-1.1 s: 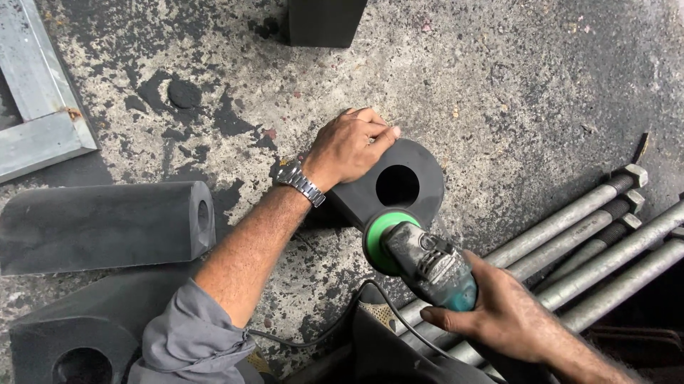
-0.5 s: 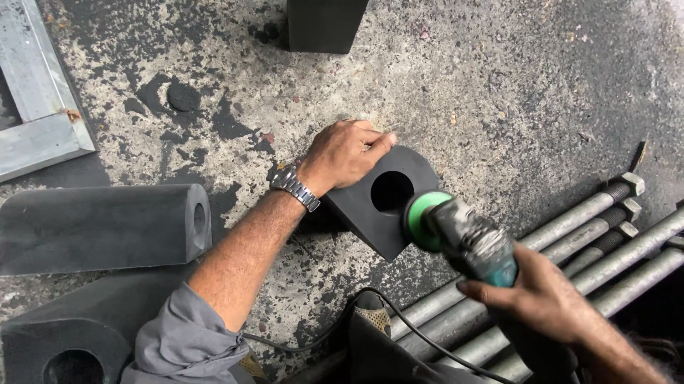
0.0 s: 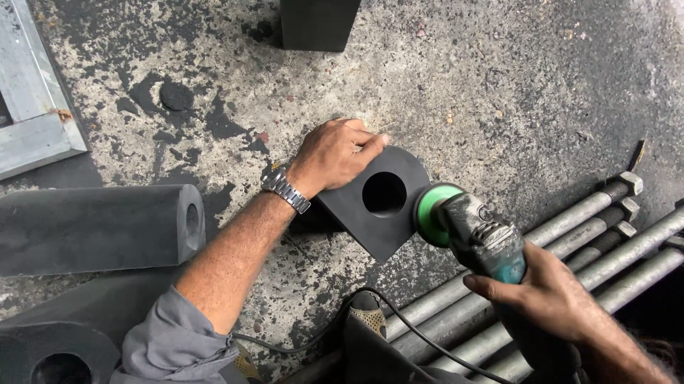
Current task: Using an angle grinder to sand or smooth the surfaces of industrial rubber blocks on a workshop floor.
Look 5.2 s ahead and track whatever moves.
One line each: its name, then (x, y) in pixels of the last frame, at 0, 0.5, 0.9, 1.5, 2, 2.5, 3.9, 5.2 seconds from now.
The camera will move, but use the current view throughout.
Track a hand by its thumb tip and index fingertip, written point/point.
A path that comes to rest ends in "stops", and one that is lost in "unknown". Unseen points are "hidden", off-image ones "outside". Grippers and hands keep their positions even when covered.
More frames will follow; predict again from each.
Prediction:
angle grinder with green disc: (487, 246) (482, 264) (513, 235) (494, 279) (449, 286) (442, 286) (448, 247) (464, 252)
black D-shaped rubber block with hole: (376, 195) (376, 197) (379, 196) (363, 192) (355, 189) (353, 188) (351, 189) (346, 198)
left hand: (386, 141)/(371, 150) (384, 143)/(371, 152) (380, 138)/(366, 137) (353, 182)/(333, 136) (351, 180)/(351, 134) (351, 181)/(350, 136) (350, 184)/(348, 138) (344, 194)/(359, 149)
right hand: (469, 296)/(482, 268) (472, 309)/(480, 275) (492, 278)/(511, 266) (481, 326)/(491, 291) (444, 331)/(453, 282) (442, 327)/(450, 287) (443, 298)/(455, 262) (451, 311)/(459, 269)

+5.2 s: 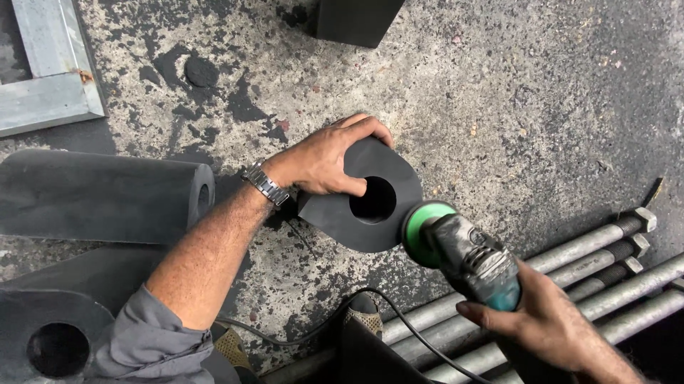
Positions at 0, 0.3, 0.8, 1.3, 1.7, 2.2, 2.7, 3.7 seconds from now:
angle grinder with green disc: (478, 266) (460, 294) (499, 270) (450, 304) (457, 288) (452, 303) (464, 263) (464, 248)
left hand: (363, 193)/(384, 148) (361, 192)/(382, 146) (361, 192)/(342, 138) (368, 189)/(393, 147) (382, 168)/(386, 151) (382, 163)/(386, 151) (383, 161)/(383, 155) (380, 156)/(378, 156)
right hand: (459, 324)/(469, 283) (459, 338)/(463, 288) (482, 318)/(493, 285) (453, 349)/(452, 294) (458, 333)/(464, 284) (454, 341)/(457, 289) (455, 318)/(466, 270) (463, 301)/(472, 259)

